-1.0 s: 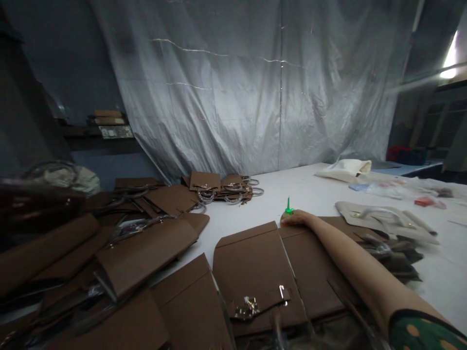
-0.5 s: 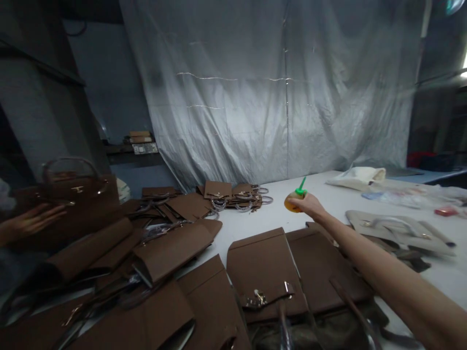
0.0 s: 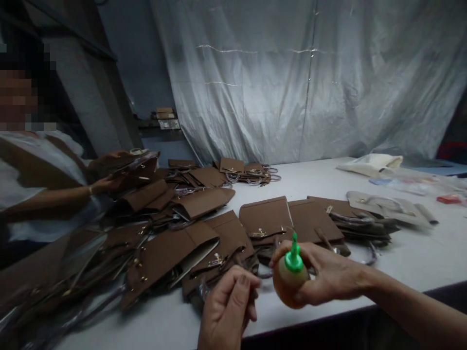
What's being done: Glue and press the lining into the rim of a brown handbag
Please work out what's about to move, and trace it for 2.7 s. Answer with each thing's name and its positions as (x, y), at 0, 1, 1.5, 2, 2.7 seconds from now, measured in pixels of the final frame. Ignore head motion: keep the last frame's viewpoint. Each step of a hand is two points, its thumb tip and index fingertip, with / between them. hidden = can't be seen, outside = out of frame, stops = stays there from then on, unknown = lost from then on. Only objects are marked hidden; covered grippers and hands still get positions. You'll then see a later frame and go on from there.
glue bottle with green nozzle: (291, 277) (289, 322) (387, 288) (363, 338) outside
left hand: (246, 275)/(259, 287) (230, 288)/(229, 314) unknown
right hand: (302, 305)/(277, 271) outside/(279, 316) (382, 295)/(368, 270) outside/(339, 314) outside

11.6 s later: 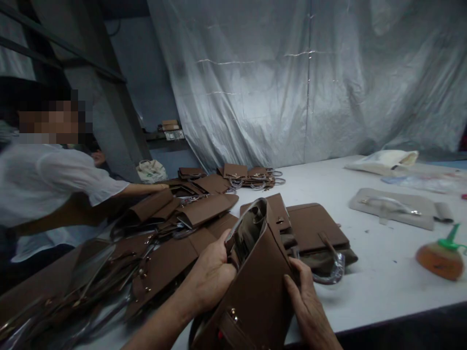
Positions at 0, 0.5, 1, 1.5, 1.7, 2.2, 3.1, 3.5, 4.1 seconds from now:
brown leather handbag: (255, 282) (276, 275) (276, 283) (276, 288) (275, 289) (274, 295) (273, 285) (276, 285) (277, 285)
right hand: (290, 279)/(290, 264) (300, 221)/(296, 216) (270, 214)/(269, 210) (272, 217)/(262, 219) (259, 229)/(255, 226) (249, 226)/(252, 230) (252, 224)/(255, 228) (266, 219)/(265, 222) (267, 216)/(267, 222)

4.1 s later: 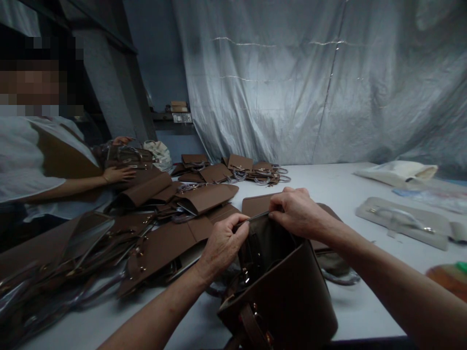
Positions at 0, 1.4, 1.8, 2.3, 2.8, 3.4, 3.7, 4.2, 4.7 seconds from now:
brown leather handbag: (281, 287) (291, 283) (293, 284) (294, 284) (293, 285) (288, 287) (276, 284) (185, 230) (157, 211)
left hand: (249, 224)/(254, 227) (267, 222)/(267, 226) (271, 223)/(272, 228) (272, 223)/(272, 228) (278, 221)/(274, 224) (273, 228)/(268, 226) (238, 228)/(233, 227) (168, 169)/(174, 168) (141, 166)/(148, 166)
right hand: (276, 212)/(275, 218) (294, 214)/(288, 211) (294, 211)/(288, 205) (294, 211)/(288, 211) (295, 211)/(291, 213) (294, 215)/(293, 215) (287, 212)/(288, 210) (207, 163)/(207, 166) (169, 161)/(171, 164)

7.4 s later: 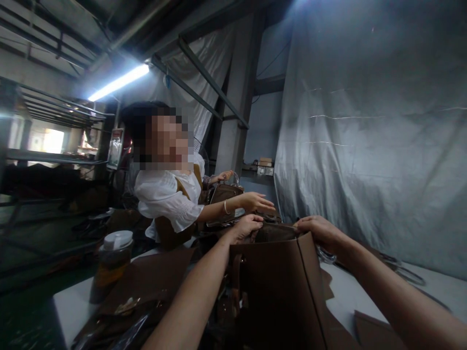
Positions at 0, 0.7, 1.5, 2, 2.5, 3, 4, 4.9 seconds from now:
brown leather handbag: (276, 292) (311, 325) hidden hidden hidden hidden hidden hidden
left hand: (264, 228)/(265, 221) (313, 252)/(315, 243) outside unknown
right hand: (297, 232)/(295, 233) (340, 242)/(330, 243) outside unknown

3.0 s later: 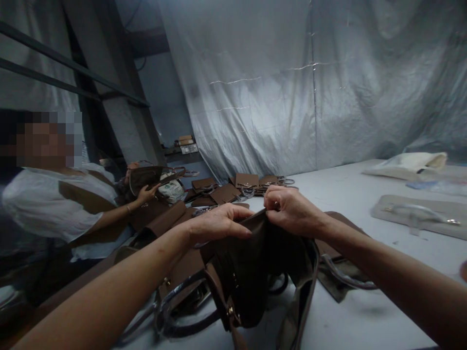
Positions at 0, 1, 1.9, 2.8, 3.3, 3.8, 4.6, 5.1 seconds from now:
brown leather handbag: (259, 272) (258, 278) (285, 281) (290, 277) (294, 282) (322, 301) (329, 322) (336, 328)
left hand: (250, 238)/(261, 231) (259, 226)/(257, 230) (262, 221)/(257, 222) (262, 224)/(263, 220) (274, 216)/(270, 218) (266, 216)/(259, 219) (263, 249)/(276, 234) (299, 249)/(295, 247)
right hand: (274, 211)/(274, 215) (269, 215)/(266, 216) (281, 215)/(284, 217) (285, 211)/(282, 214) (283, 211)/(282, 210) (354, 216)/(339, 213) (386, 298)/(367, 280) (385, 296)/(364, 279)

